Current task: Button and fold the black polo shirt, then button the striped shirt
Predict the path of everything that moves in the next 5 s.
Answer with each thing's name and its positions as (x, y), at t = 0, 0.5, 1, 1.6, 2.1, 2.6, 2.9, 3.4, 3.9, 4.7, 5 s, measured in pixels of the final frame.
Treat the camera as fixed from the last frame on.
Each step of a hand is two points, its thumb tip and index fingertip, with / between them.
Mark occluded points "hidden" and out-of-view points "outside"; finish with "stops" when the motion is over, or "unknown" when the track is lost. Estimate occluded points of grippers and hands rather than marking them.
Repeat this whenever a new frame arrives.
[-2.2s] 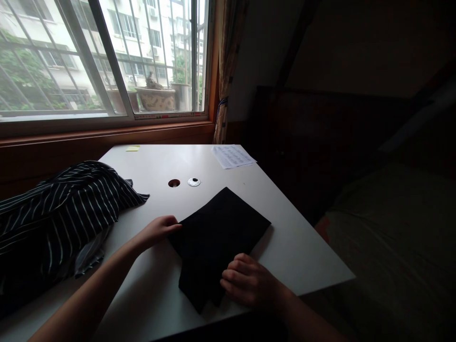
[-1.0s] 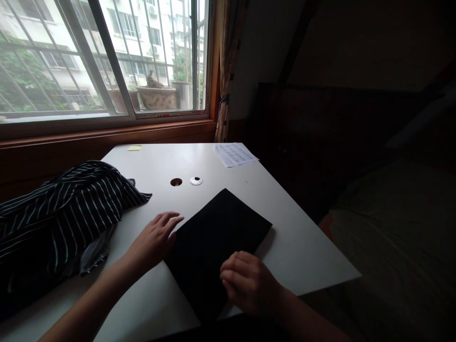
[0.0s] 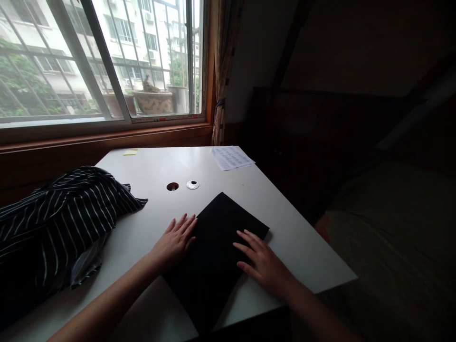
black polo shirt: (212, 255) (212, 253) (212, 248) (214, 251) (215, 249) (215, 251) (216, 251) (215, 250) (214, 249) (211, 236) (212, 240)
left hand: (195, 238)/(199, 220) (189, 232)/(194, 217) (187, 253)/(189, 227) (193, 219)/(197, 208) (189, 214)/(188, 198) (183, 212)/(183, 199) (183, 211)/(181, 198) (181, 209)/(179, 198) (178, 200)/(176, 190) (153, 238)/(163, 232) (155, 274)/(169, 269)
right hand: (241, 264)/(234, 245) (251, 251)/(243, 247) (239, 222)/(231, 220) (223, 211)/(226, 198) (232, 211)/(229, 198) (202, 210)/(205, 199) (202, 212)/(208, 199) (229, 206)/(228, 198) (239, 265)/(235, 233) (256, 227)/(249, 230) (249, 209)/(244, 211)

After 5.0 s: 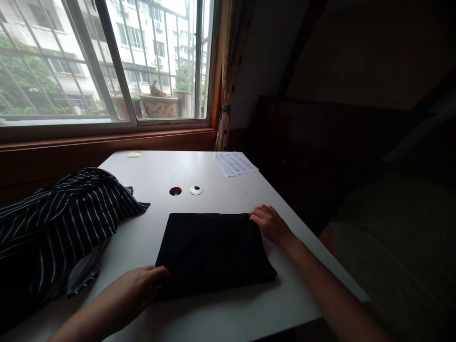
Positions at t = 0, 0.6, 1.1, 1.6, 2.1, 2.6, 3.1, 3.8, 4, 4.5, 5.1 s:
left hand: (155, 285)/(169, 280) (197, 235)/(196, 216) (187, 232)/(186, 214) (208, 253)/(213, 234) (207, 261)/(214, 240) (223, 245)/(225, 224) (223, 244)/(225, 224) (210, 244)/(211, 222) (201, 247)/(203, 224) (207, 277)/(212, 247) (199, 252)/(200, 229)
right hand: (254, 219)/(248, 221) (218, 236)/(217, 217) (251, 226)/(252, 216) (257, 244)/(258, 227) (266, 254)/(266, 233) (228, 238)/(227, 221) (226, 241)/(229, 222) (244, 240)/(249, 222) (247, 244)/(252, 225) (216, 255)/(214, 231) (226, 262)/(219, 239)

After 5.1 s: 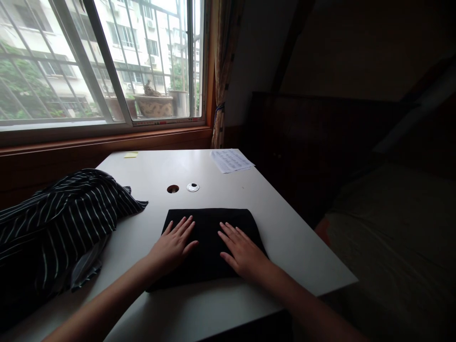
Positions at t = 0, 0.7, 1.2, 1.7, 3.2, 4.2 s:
black polo shirt: (209, 245) (209, 245) (211, 244) (210, 244) (272, 218) (275, 210)
left hand: (197, 244)/(198, 223) (193, 226)/(192, 209) (156, 230)/(154, 215) stops
right hand: (223, 252)/(216, 231) (222, 227)/(223, 211) (244, 226)/(247, 209) (207, 232)/(195, 225) (252, 232)/(248, 214) (250, 209)/(250, 200)

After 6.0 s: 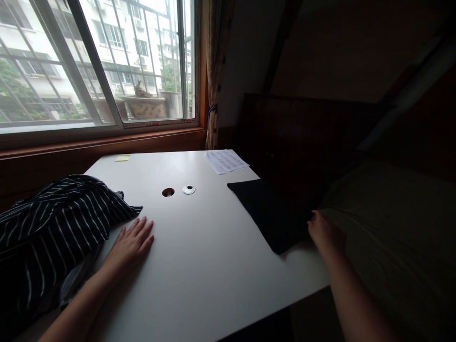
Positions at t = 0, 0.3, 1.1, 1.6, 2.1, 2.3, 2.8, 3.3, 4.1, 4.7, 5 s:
right hand: (311, 221)/(312, 212) (305, 214)/(303, 207) (259, 224)/(257, 226) (267, 212)/(267, 206) (272, 211)/(278, 204) (267, 209)/(272, 201) (246, 230)/(241, 214) (233, 199)/(235, 189) (242, 214)/(243, 203) (244, 211)/(243, 200) (245, 216)/(247, 204)

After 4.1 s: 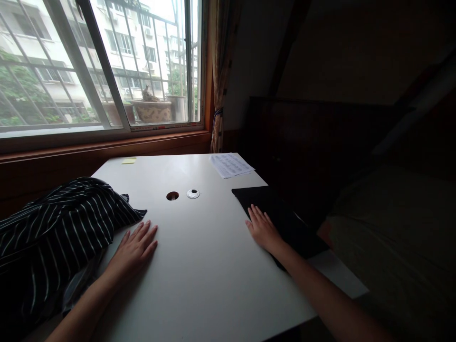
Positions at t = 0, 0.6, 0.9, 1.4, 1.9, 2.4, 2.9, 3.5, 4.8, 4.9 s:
right hand: (247, 221)/(249, 209) (250, 218)/(249, 206) (251, 223)/(252, 211) (272, 219)/(280, 212) (271, 220)/(276, 212) (267, 239)/(268, 223) (251, 233)/(249, 218) (252, 237)/(250, 220) (241, 243)/(235, 233) (241, 243)/(235, 235)

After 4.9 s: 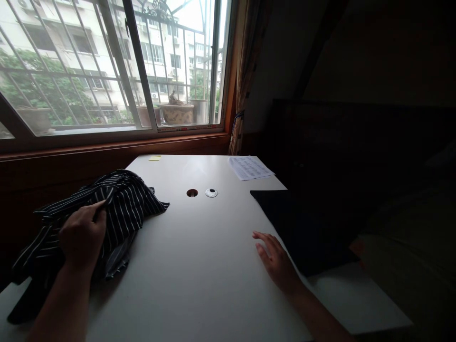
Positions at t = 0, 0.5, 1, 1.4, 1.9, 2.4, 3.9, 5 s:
black shirt with white stripes: (108, 217) (137, 218) (171, 246) (202, 245) (211, 247) (206, 252) (198, 253) (211, 260)
left hand: (105, 210)/(104, 202) (200, 248)/(210, 242) (254, 331)/(275, 318) (209, 276)/(218, 249) (195, 264)/(203, 261) (187, 283)/(196, 282) (174, 285)/(179, 279) (168, 264)/(166, 239)
right hand: (259, 245)/(253, 236) (252, 253)/(246, 238) (240, 263)/(228, 259) (291, 245)/(277, 235) (309, 235)/(300, 229) (256, 242)/(247, 233) (203, 213)/(203, 206) (281, 215)/(272, 207)

